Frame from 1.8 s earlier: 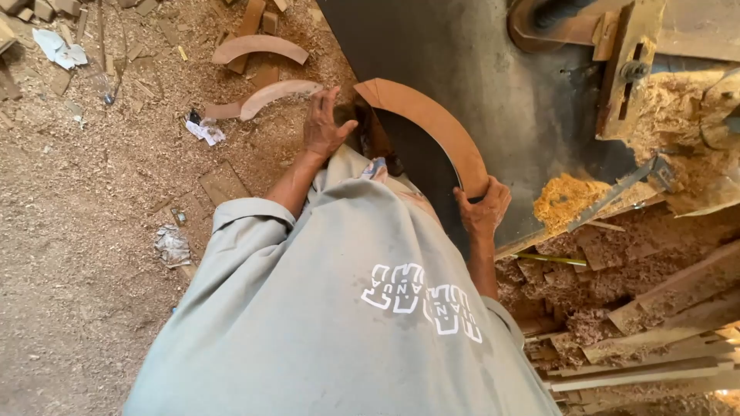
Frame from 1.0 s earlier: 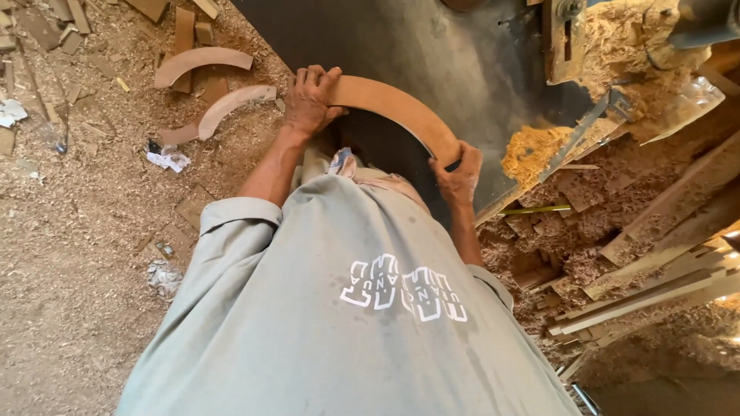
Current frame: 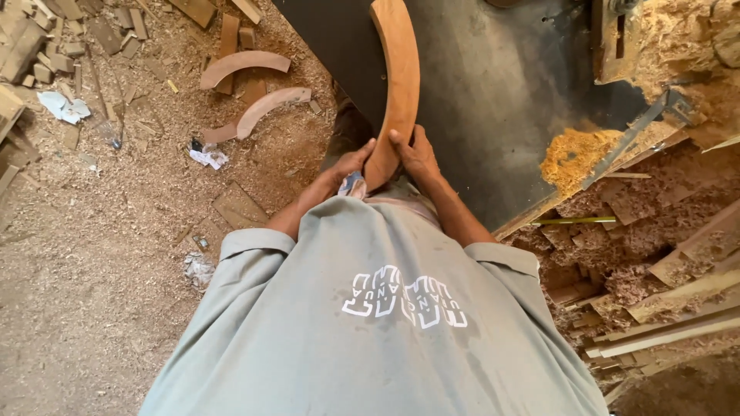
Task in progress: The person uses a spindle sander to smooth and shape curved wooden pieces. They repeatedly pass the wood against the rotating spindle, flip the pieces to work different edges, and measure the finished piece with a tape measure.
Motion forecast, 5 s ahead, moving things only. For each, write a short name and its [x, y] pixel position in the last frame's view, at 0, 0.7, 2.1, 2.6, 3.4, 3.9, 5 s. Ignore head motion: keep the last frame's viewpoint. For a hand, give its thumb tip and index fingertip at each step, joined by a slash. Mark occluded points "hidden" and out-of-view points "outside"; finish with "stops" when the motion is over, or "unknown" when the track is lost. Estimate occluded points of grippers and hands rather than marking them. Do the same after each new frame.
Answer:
curved wooden piece: [402, 87] [453, 104] [450, 79] [441, 91] [442, 117] [461, 101] [483, 71]
left hand: [394, 138]/[387, 156] [413, 74]/[408, 89] [450, 22]/[434, 39] [426, 46]/[401, 54] [429, 64]/[400, 47] [444, 55]/[425, 54] [464, 23]/[446, 23]
right hand: [388, 130]/[403, 130] [431, 162]/[473, 137] [407, 117]/[459, 105] [416, 140]/[457, 119] [450, 167]/[478, 133] [471, 141]/[511, 119] [495, 111]/[533, 95]

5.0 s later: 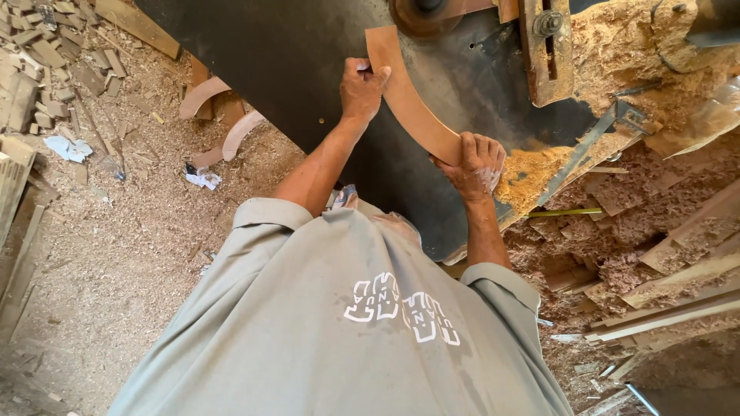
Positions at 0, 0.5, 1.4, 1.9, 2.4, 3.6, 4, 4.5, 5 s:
curved wooden piece: [413, 114] [412, 109] [414, 105] [415, 101] [415, 98] [421, 88] [422, 86] [421, 81] [418, 74]
left hand: [387, 69]/[372, 67] [387, 66]/[371, 64] [389, 59]/[374, 57] [390, 56]/[375, 54] [389, 53]/[374, 52] [388, 37]/[371, 43] [386, 34]/[372, 40] [386, 28]/[372, 34] [381, 20]/[366, 25]
right hand: [430, 153]/[464, 136] [431, 149]/[464, 134] [436, 146]/[467, 128] [435, 143]/[469, 125] [440, 139]/[471, 120] [448, 119]/[478, 101] [448, 121]/[477, 94] [453, 119]/[455, 105] [453, 110]/[452, 96]

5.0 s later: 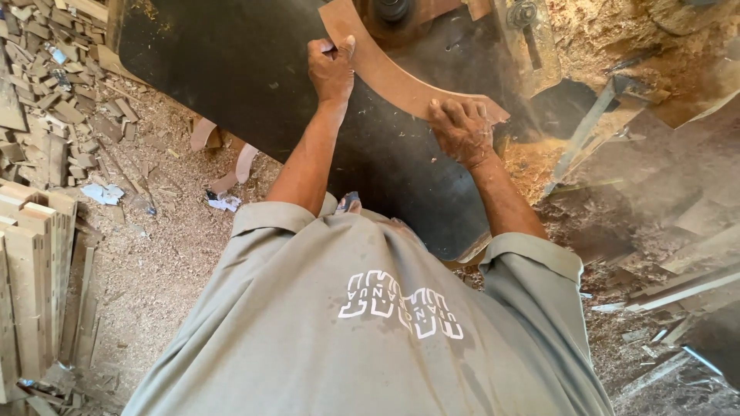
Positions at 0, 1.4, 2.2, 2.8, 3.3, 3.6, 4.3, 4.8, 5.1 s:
curved wooden piece: [395, 86] [368, 56] [357, 45] [339, 28] [316, 4] outside outside outside outside
left hand: [349, 39]/[336, 45] [327, 7]/[314, 15] outside outside outside outside outside outside outside
right hand: [437, 116]/[432, 103] [412, 96]/[409, 78] [401, 87]/[392, 69] [372, 76]/[371, 56] [352, 65]/[354, 41] [339, 57]/[342, 36] [318, 43]/[324, 20] [308, 34]/[315, 11] [303, 31]/[309, 8]

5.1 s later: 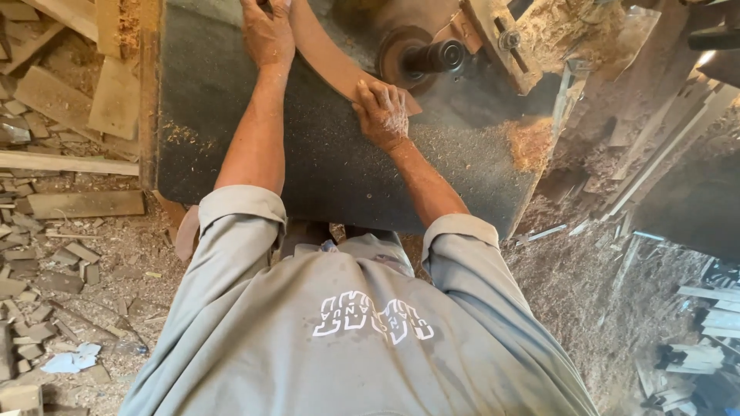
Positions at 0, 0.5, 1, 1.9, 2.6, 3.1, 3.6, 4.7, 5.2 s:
curved wooden piece: [324, 55] [284, 74] [259, 133] [375, 240] [362, 199] [360, 197] [364, 205] [357, 209] [379, 243]
left hand: outside [217, 14]/[211, 42] [259, 103]/[192, 95] [334, 217]/[308, 211] [407, 234]/[379, 223] [393, 243]/[376, 235] [345, 302]/[344, 305] [404, 239]/[395, 233] [402, 268]/[384, 256]
right hand: [355, 102]/[361, 82] [316, 110]/[318, 94] [310, 176]/[310, 155] [424, 279]/[419, 243] [521, 217]/[540, 202] [447, 226]/[455, 208] [419, 265]/[420, 227] [416, 279]/[421, 245] [432, 276]/[432, 250]

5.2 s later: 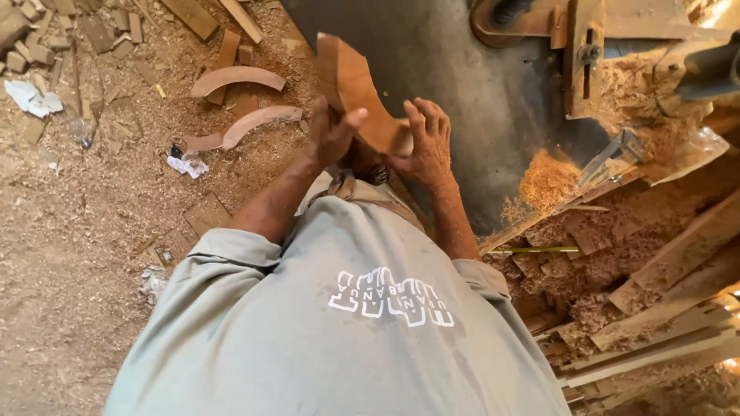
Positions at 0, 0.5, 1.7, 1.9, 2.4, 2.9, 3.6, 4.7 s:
curved wooden piece: [361, 104] [427, 141] [454, 96] [455, 90] [447, 89] [434, 123] [428, 123] [444, 133]
left hand: [365, 111]/[358, 92] [411, 106]/[396, 94] [451, 38]/[443, 42] [452, 32]/[443, 36] [441, 43]/[431, 46] [439, 94]/[399, 73] [434, 103]/[407, 77] [438, 102]/[414, 82]
right hand: [380, 163]/[405, 105] [429, 178]/[458, 152] [473, 133]/[505, 120] [473, 131]/[505, 115] [470, 141]/[503, 122] [474, 176]/[488, 152] [465, 183]/[479, 164] [463, 169]/[488, 151]

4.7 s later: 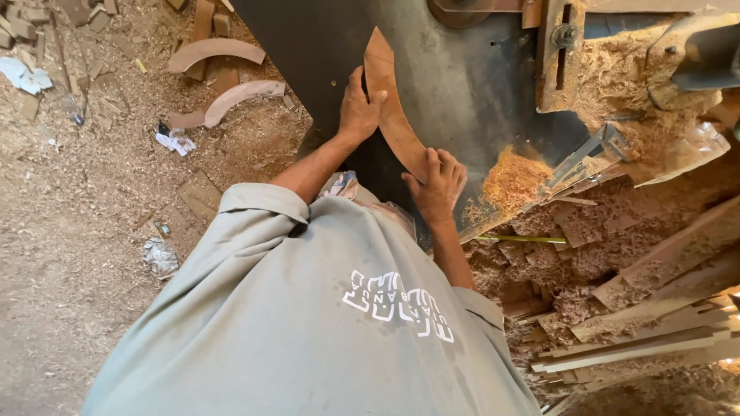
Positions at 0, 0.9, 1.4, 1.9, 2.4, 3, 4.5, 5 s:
curved wooden piece: [394, 125] [432, 83] [435, 67] [438, 59] [439, 49] [430, 23] outside outside
left hand: [384, 91]/[360, 67] [414, 45]/[388, 26] [417, 35]/[395, 18] [417, 21]/[398, 7] [417, 2]/outside outside outside unknown
right hand: [401, 172]/[430, 151] [449, 120]/[471, 103] [455, 107]/[475, 91] [457, 94]/[478, 77] [457, 83]/[465, 66] [444, 61]/[452, 42] outside outside

